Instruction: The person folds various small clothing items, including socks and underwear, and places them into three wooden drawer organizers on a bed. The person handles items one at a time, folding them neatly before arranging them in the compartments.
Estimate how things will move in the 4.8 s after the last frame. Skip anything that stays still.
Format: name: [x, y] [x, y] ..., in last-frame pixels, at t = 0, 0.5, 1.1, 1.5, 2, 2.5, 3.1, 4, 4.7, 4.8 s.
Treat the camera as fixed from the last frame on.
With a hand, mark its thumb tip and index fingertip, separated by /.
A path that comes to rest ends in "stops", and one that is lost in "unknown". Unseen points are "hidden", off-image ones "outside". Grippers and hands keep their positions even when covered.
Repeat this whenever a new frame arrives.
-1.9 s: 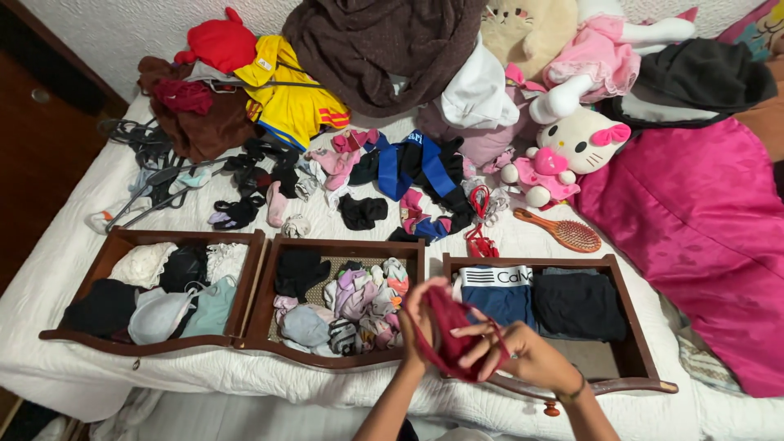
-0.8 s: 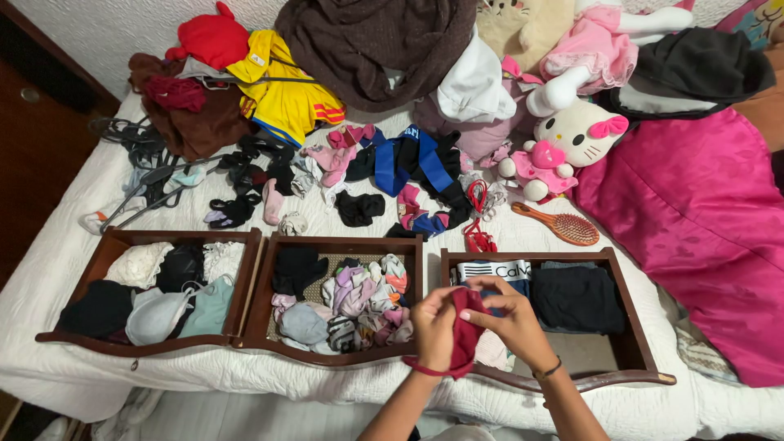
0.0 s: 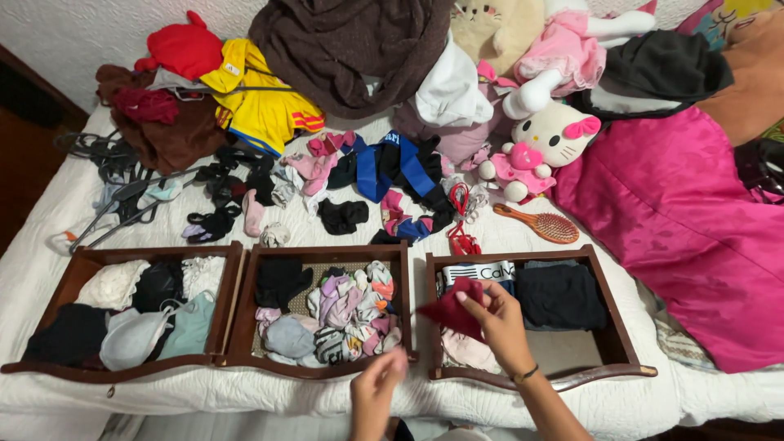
dark red thong underwear: [456, 310] [466, 320] [472, 313] [478, 305] [481, 313] [478, 313] [475, 346] [448, 364] hidden hidden
left hand: [405, 366]/[404, 350] [461, 320]/[459, 307] [460, 301]/[465, 289] [460, 315]/[448, 304] [474, 316]/[478, 313] [466, 308]/[468, 303] [465, 351]/[455, 325] [453, 364]/[446, 345] [193, 228]/[190, 224] [179, 206]/[173, 201]
right hand: [461, 297]/[462, 291] [493, 301]/[486, 298] [469, 317]/[467, 306] [482, 319]/[490, 312] [485, 329]/[484, 305] [482, 318]/[478, 312] [467, 364]/[466, 362] [458, 342]/[470, 340] [251, 199]/[255, 199] [228, 170]/[231, 172]

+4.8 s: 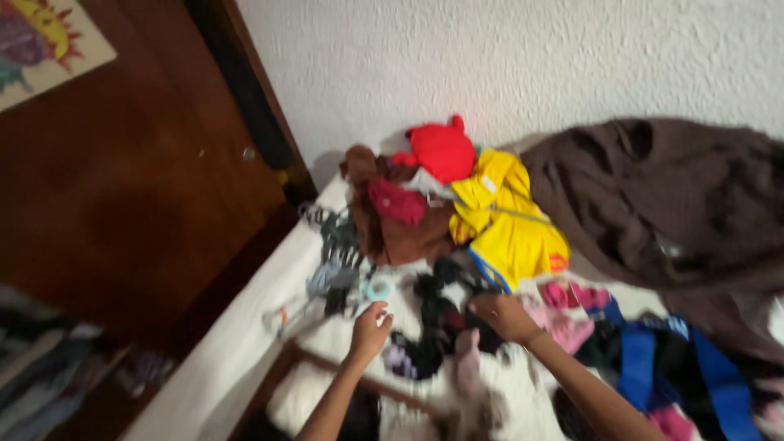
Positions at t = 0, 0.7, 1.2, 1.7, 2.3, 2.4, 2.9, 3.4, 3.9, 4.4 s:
crimson lace bralette: [397, 201] [421, 274] [383, 311] [442, 363] outside outside outside outside outside outside
light grey thong underwear: [428, 185] [438, 212] [613, 94] [565, 368] [533, 412] stops
left hand: [391, 317]/[387, 306] [420, 288]/[417, 277] [388, 327]/[385, 314] [409, 367]/[428, 345] outside outside outside outside outside outside
right hand: [473, 311]/[469, 309] [449, 196]/[453, 195] [627, 113]/[627, 111] [592, 369]/[587, 345] outside outside outside outside outside outside

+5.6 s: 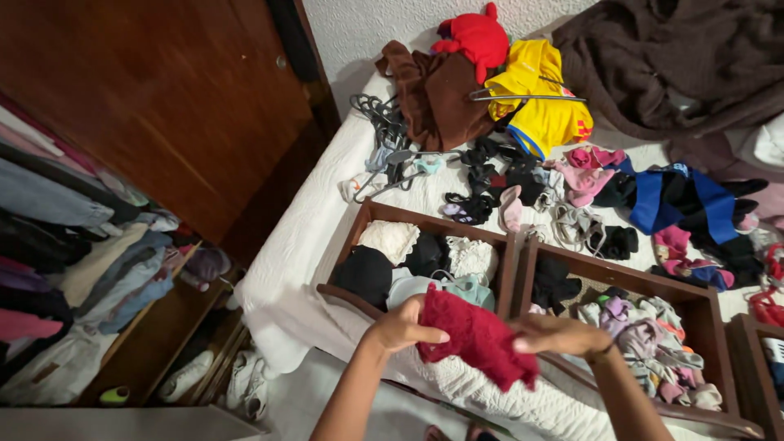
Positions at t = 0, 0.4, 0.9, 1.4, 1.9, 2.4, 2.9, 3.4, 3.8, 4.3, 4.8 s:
crimson lace bralette: [475, 337] [477, 326] [493, 319] [520, 321] [513, 298] [464, 296] [468, 242] [480, 244] [476, 257] [476, 254] [482, 247]
left hand: [450, 345]/[458, 311] [437, 283]/[433, 267] [450, 304]/[475, 300] [513, 327]/[499, 313] [439, 314]/[462, 312] [455, 299]/[456, 288] [453, 248]/[454, 236] [479, 273]/[490, 245] [479, 293]/[484, 260] [475, 280]/[475, 262] [470, 248]/[472, 244]
right hand: [504, 346]/[499, 322] [482, 310]/[502, 330] [504, 308]/[489, 310] [541, 331]/[524, 269] [512, 298]/[506, 300] [476, 309]/[472, 295] [483, 247]/[481, 252] [490, 270]/[496, 265] [532, 237]/[532, 238] [578, 228]/[578, 233] [561, 221]/[565, 224]

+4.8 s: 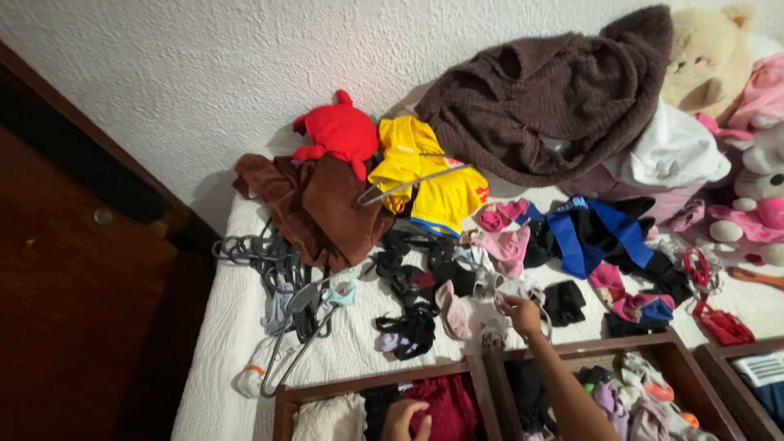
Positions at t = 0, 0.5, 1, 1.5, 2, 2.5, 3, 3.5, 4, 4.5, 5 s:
light grey thong underwear: [517, 298] outside outside outside outside outside outside outside outside outside outside
left hand: [428, 413]/[427, 404] [515, 405]/[511, 393] outside outside outside outside outside outside outside outside outside
right hand: [497, 304]/[500, 303] [527, 414]/[513, 424] outside outside outside outside outside outside outside outside outside

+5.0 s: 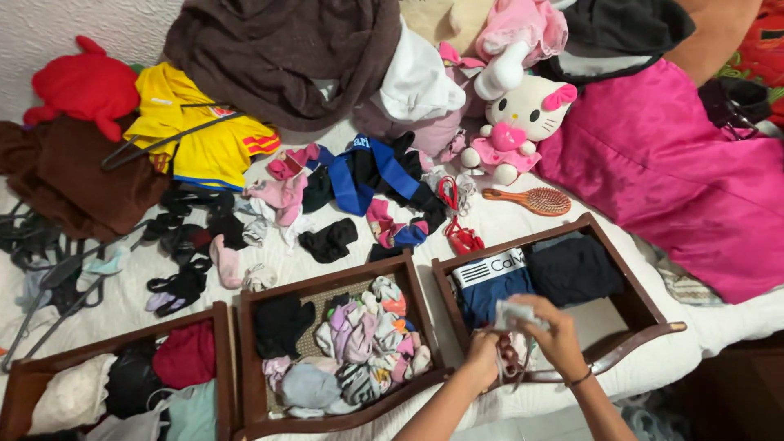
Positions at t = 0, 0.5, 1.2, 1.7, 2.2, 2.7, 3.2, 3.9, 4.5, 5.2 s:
light grey thong underwear: [514, 318] [505, 324] [514, 343] [503, 339] [509, 345] stops
bright red string thong: [462, 236] [462, 236] [462, 236] [460, 235] [480, 230] [504, 292] [497, 295] [531, 293] [578, 297] [522, 301]
left hand: [502, 335]/[505, 333] [493, 333]/[484, 313] [498, 344]/[500, 328] [498, 345]/[495, 333] [439, 269]/[432, 255] [454, 303]/[463, 308] [423, 288]/[425, 301] [512, 288]/[503, 270] [585, 323]/[568, 320] [510, 310]/[514, 324]
right hand: [513, 325]/[507, 309] [514, 362]/[502, 352] [505, 286]/[496, 282] [464, 243]/[462, 239] [479, 235]/[474, 234] [519, 258]/[526, 274] [544, 264]/[544, 268] [561, 296]/[548, 308] [592, 272]/[589, 287] [558, 299]/[551, 306]

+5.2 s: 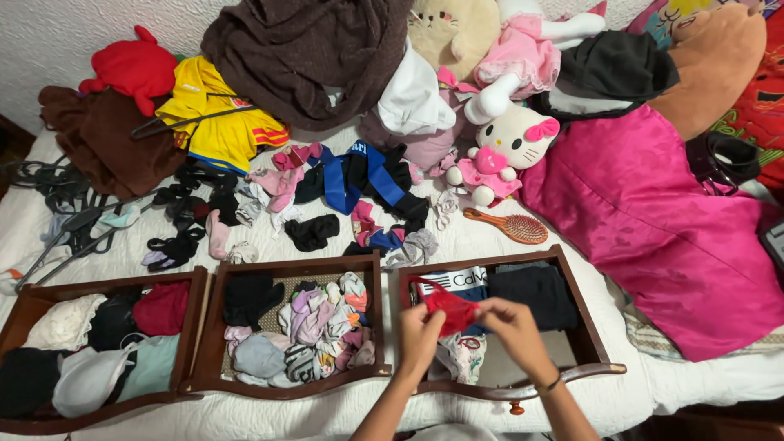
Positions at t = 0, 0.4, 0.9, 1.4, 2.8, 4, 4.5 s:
bright red string thong: [451, 309] [463, 326] [469, 324] [460, 329] [470, 326] [492, 390] hidden
left hand: [440, 316]/[439, 328] [423, 336]/[428, 295] [439, 298]/[447, 286] [455, 308]/[466, 302] [473, 323]/[471, 309] [489, 392]/[491, 376] [506, 378]/[502, 381]
right hand: [479, 312]/[472, 317] [479, 307]/[481, 320] [497, 323]/[493, 332] [460, 311]/[468, 311] [471, 341]/[486, 285] [498, 380]/[494, 370] [464, 235]/[465, 237]

